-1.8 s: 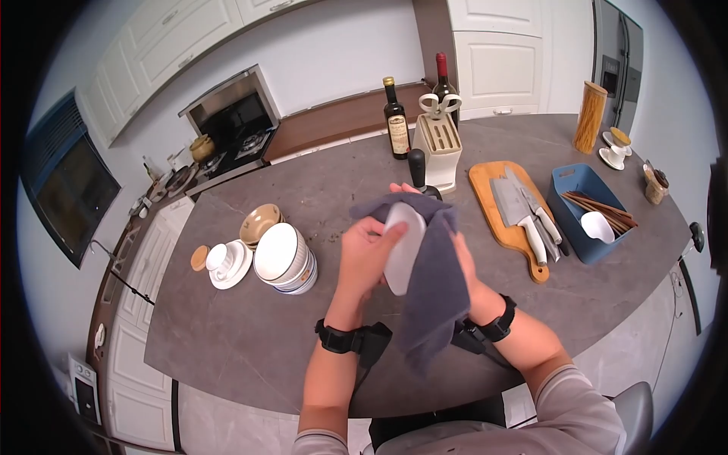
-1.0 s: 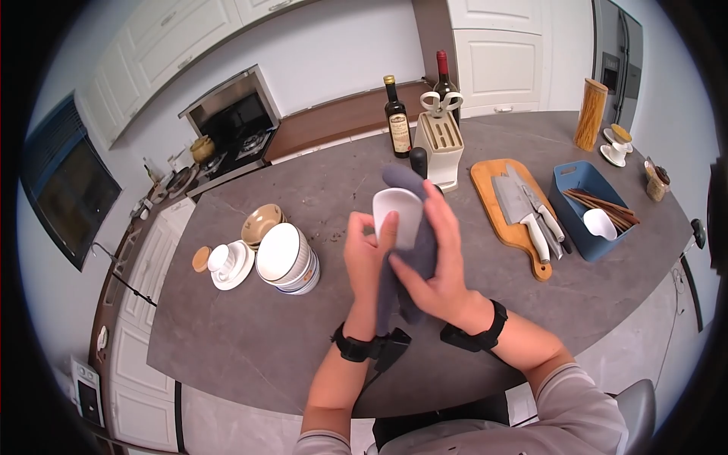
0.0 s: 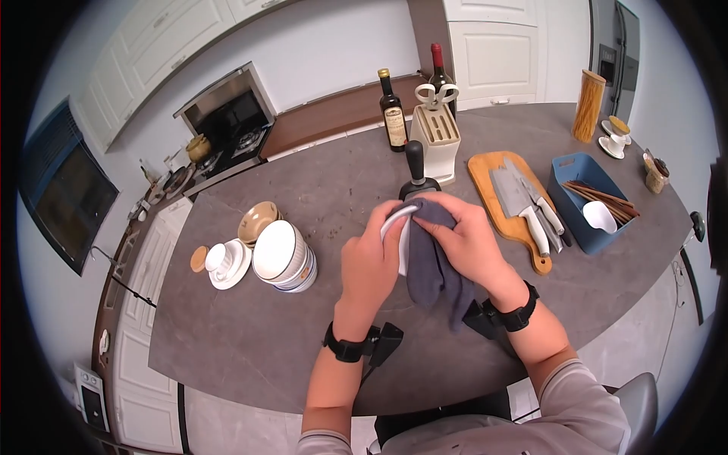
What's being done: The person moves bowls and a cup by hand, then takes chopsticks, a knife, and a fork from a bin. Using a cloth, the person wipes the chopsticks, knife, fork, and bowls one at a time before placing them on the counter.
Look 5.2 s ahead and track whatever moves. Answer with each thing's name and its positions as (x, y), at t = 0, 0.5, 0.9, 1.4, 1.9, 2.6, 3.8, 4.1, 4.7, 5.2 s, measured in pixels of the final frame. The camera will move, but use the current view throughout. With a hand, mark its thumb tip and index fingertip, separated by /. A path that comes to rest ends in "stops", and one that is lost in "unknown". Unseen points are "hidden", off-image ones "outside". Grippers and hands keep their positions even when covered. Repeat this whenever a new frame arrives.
gray-purple cloth: (432, 259) (431, 259) (431, 251) (430, 249) (425, 262) (427, 249) (421, 250) (417, 247) (424, 241) (420, 236)
small white squarish dish: (399, 233) (401, 239) (403, 213) (407, 213) (385, 214) (396, 223) (389, 219) (400, 207) (404, 209) (396, 213)
left hand: (403, 222)/(401, 211) (399, 221)/(387, 203) (398, 217)/(394, 203) (389, 215)/(385, 200) (374, 208)/(371, 193) (396, 217)/(385, 191) (390, 217)/(382, 224) (391, 219)/(366, 194) (394, 216)/(389, 198) (372, 211)/(366, 196)
right hand: (421, 220)/(416, 201) (415, 223)/(414, 210) (422, 202)/(418, 194) (436, 206)/(438, 193) (413, 225)/(401, 207) (422, 229)/(408, 204) (409, 216)/(405, 202) (424, 203)/(428, 187) (431, 200)/(439, 187) (439, 206)/(419, 200)

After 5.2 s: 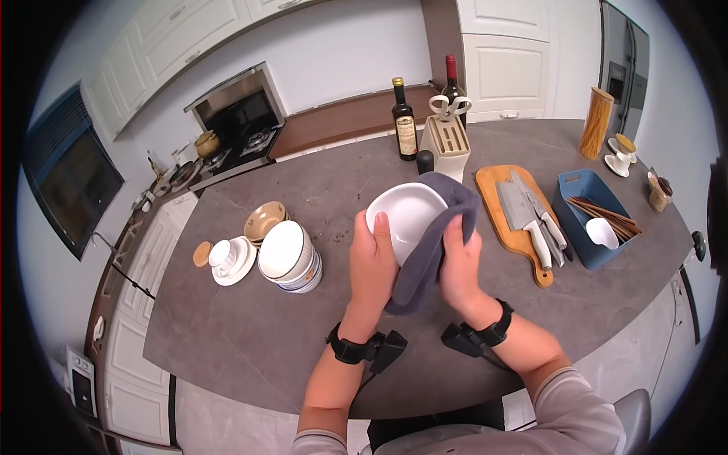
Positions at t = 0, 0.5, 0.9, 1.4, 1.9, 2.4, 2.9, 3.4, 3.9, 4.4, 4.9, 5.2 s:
gray-purple cloth: (432, 241) (443, 259) (417, 255) (433, 263) (431, 260) (404, 269) (433, 318) (433, 318) (433, 318) (433, 318) (400, 291) (419, 286)
small white squarish dish: (407, 218) (410, 240) (388, 227) (402, 246) (398, 217) (390, 212) (374, 227) (579, 195) (602, 229) (592, 231) (601, 233) (601, 233)
left hand: (384, 216)/(378, 201) (406, 222)/(398, 234) (379, 213)/(365, 226) (404, 243)/(403, 216) (395, 218)/(385, 198) (366, 207)/(370, 204) (344, 207)/(351, 217) (451, 292)/(445, 254) (450, 300)/(442, 276) (416, 276)/(412, 257) (269, 237)/(258, 231) (278, 240)/(275, 229)
right hand: (449, 214)/(430, 208) (451, 203)/(413, 212) (423, 216)/(406, 213) (423, 230)/(420, 211) (422, 211)/(417, 200) (413, 222)/(404, 215) (418, 261)/(425, 220) (590, 178)/(586, 170) (603, 209)/(598, 207) (585, 216)/(589, 212) (392, 341)/(387, 315) (386, 319)/(388, 300)

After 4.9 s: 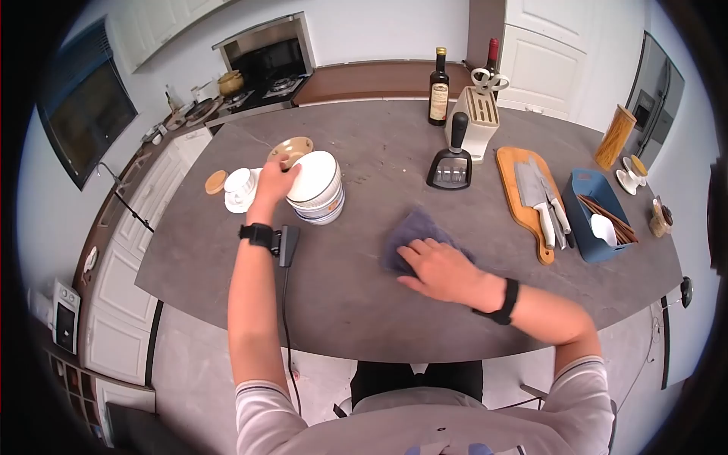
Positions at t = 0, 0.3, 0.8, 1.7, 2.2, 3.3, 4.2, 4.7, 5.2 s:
gray-purple cloth: (416, 237) (432, 238) (440, 226) (460, 218) (460, 199) (445, 188) (455, 162) (466, 169) (489, 167)
white ribbed bowl: (313, 179) (315, 177) (324, 149) (438, 237) (442, 222) (429, 180) (427, 156) (442, 161) (426, 162)
left hand: (297, 166)/(286, 159) (305, 170)/(303, 160) (310, 120)/(307, 116) (434, 189)/(433, 190) (424, 197)/(419, 188) (419, 172)/(422, 156) (420, 144)/(422, 141) (461, 165)/(437, 135) (405, 139)/(407, 136)
right hand: (406, 279)/(406, 253) (400, 261)/(404, 243) (493, 186)/(469, 180) (445, 202)/(448, 189) (465, 196)/(453, 173) (453, 169)/(451, 151) (455, 164)/(457, 139) (440, 166)/(442, 144) (524, 139)/(496, 122)

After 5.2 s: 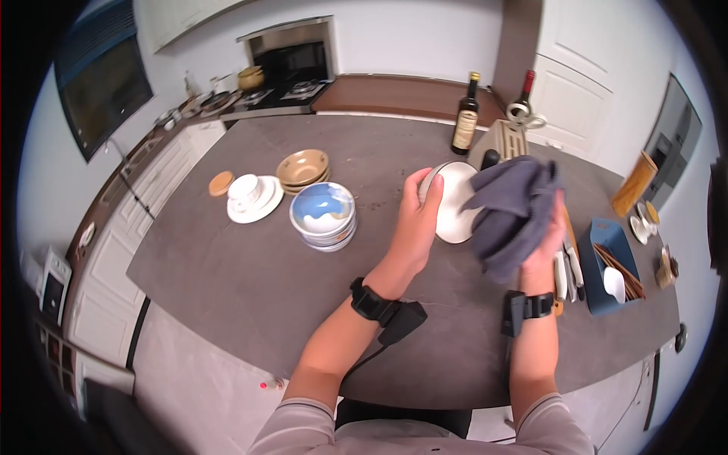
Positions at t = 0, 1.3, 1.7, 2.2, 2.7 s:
gray-purple cloth: (514, 213) (525, 210) (528, 241) (494, 245) (505, 254)
white ribbed bowl: (452, 202) (428, 162) (456, 185) (469, 205) (471, 203)
left hand: (436, 178)/(435, 172) (416, 175)/(434, 171) (433, 186)/(443, 188) (459, 209)/(459, 209) (439, 185)/(432, 190)
right hand: (559, 191)/(533, 170) (560, 207)/(535, 172) (525, 199)/(517, 163) (496, 207)/(489, 192) (452, 232)/(480, 185)

